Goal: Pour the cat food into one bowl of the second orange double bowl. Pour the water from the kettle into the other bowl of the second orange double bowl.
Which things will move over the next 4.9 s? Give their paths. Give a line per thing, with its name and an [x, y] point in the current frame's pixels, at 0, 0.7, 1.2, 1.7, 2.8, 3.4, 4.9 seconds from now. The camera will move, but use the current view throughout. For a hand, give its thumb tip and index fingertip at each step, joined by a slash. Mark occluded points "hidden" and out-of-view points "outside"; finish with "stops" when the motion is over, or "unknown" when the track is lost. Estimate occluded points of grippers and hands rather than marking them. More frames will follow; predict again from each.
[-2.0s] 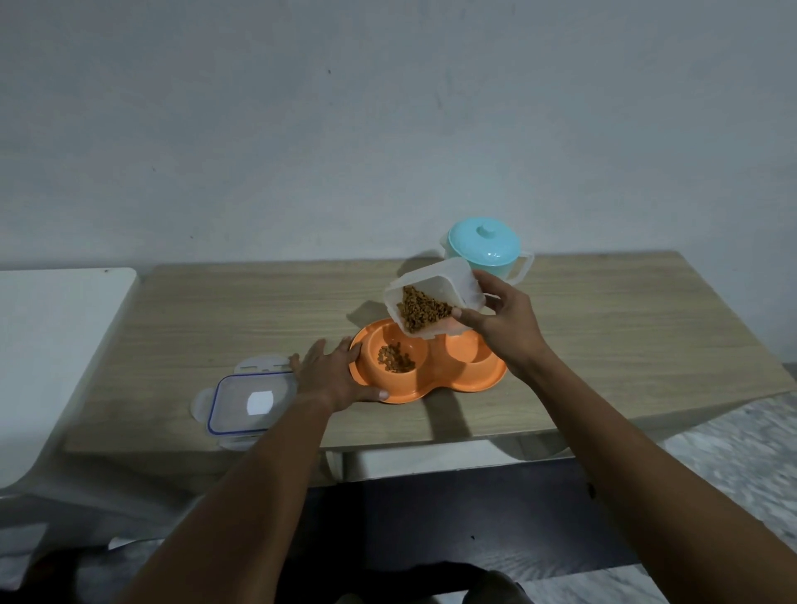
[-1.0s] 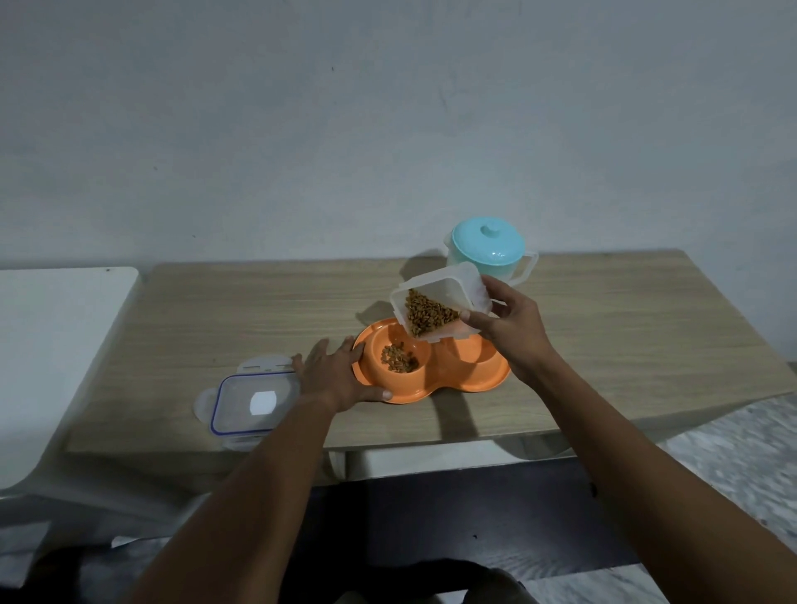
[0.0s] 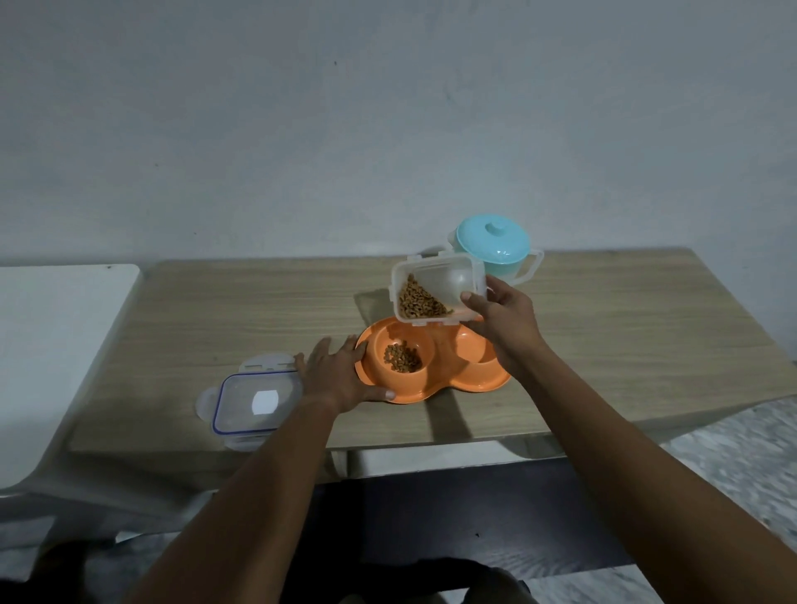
clear plastic cat food box: [438, 289] [373, 280] stops
clear water pitcher with blue lid: [493, 250] [493, 250] [493, 250] [495, 256] [578, 314] [574, 317] [584, 308]
left hand: [397, 397]/[369, 338] [393, 393]/[365, 332] [427, 377]/[381, 324] [442, 374]/[384, 322] stops
right hand: [462, 299]/[464, 279] [398, 275]/[404, 285] [501, 288]/[498, 283] [529, 226]/[517, 252] [574, 270]/[594, 300] [560, 275]/[594, 300] [564, 267]/[606, 290]

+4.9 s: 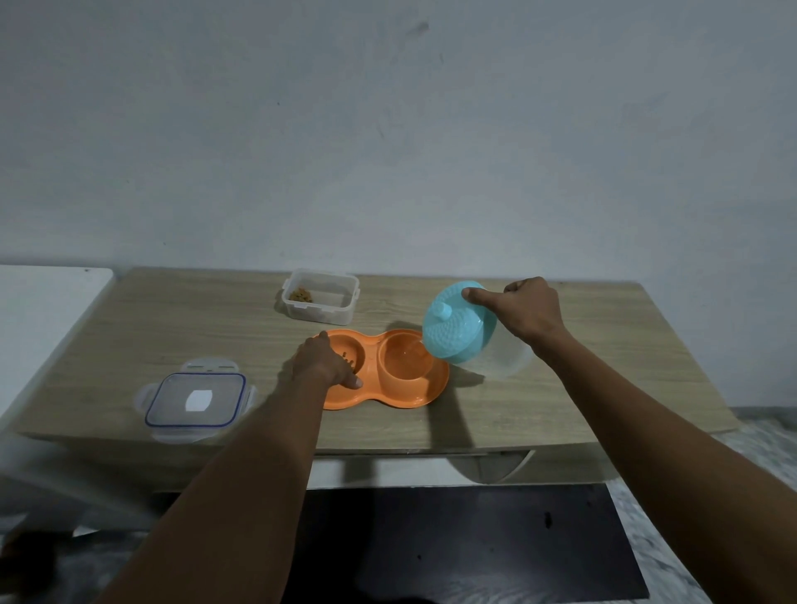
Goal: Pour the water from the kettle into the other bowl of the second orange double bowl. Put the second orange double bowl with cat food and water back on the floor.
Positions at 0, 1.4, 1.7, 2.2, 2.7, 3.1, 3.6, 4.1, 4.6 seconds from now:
orange double pet bowl: [372, 367] [372, 367] [372, 367] [372, 367] [372, 367] [370, 371] [463, 361] [791, 376] outside
clear water pitcher with blue lid: [473, 329] [477, 328] [467, 308] [418, 279] [410, 278] stops
left hand: [360, 387]/[321, 333] [361, 386]/[319, 332] [362, 385]/[320, 330] [358, 387]/[319, 332] [356, 366]/[313, 337] [313, 360]/[308, 354] [410, 348]/[398, 334] [755, 362]/[710, 340] outside
right hand: [465, 291]/[502, 314] [480, 292]/[515, 317] [487, 277]/[525, 304] [440, 253]/[442, 269] [439, 322]/[441, 330] [435, 359]/[435, 363] [537, 355]/[538, 355] outside outside

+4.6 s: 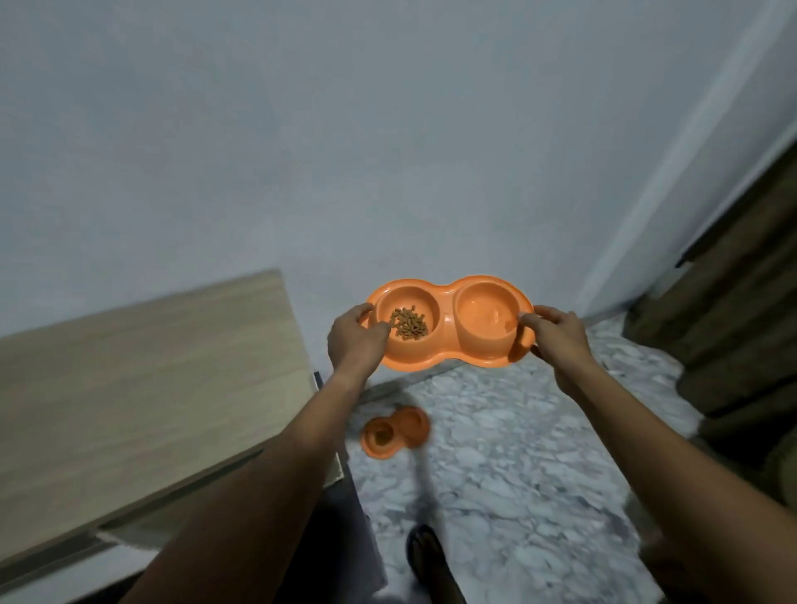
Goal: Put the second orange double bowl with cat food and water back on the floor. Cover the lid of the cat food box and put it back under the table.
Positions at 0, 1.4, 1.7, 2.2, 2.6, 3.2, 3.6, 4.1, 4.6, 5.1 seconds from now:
orange double pet bowl: [447, 324] [463, 400] [464, 409] stops
left hand: [388, 319]/[371, 301] [448, 405]/[436, 402] [452, 370]/[440, 366] [389, 347]/[379, 319] [53, 446]/[43, 399] outside outside outside outside outside
right hand: [518, 316]/[521, 309] [483, 392]/[488, 389] [483, 367]/[488, 361] [426, 322]/[430, 308] [120, 416]/[140, 385] outside outside outside outside outside

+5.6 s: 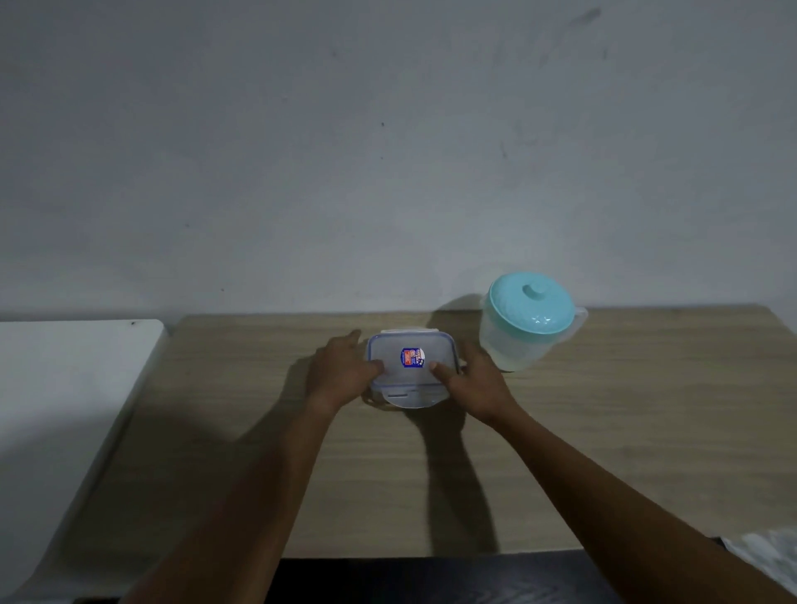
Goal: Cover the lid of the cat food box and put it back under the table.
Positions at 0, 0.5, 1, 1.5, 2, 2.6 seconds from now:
clear plastic cat food box: [412, 370] [412, 371] [415, 398] [493, 592] outside [427, 511]
clear box lid with blue seal: [412, 360] [412, 361] [414, 384] [479, 558] [460, 583] [424, 493]
left hand: [383, 367]/[359, 336] [394, 404]/[381, 317] [411, 444]/[386, 410] outside outside [423, 543]/[415, 562]
right hand: [427, 367]/[445, 349] [431, 401]/[427, 327] [434, 435]/[443, 388] outside/[541, 585] outside [444, 531]/[459, 524]

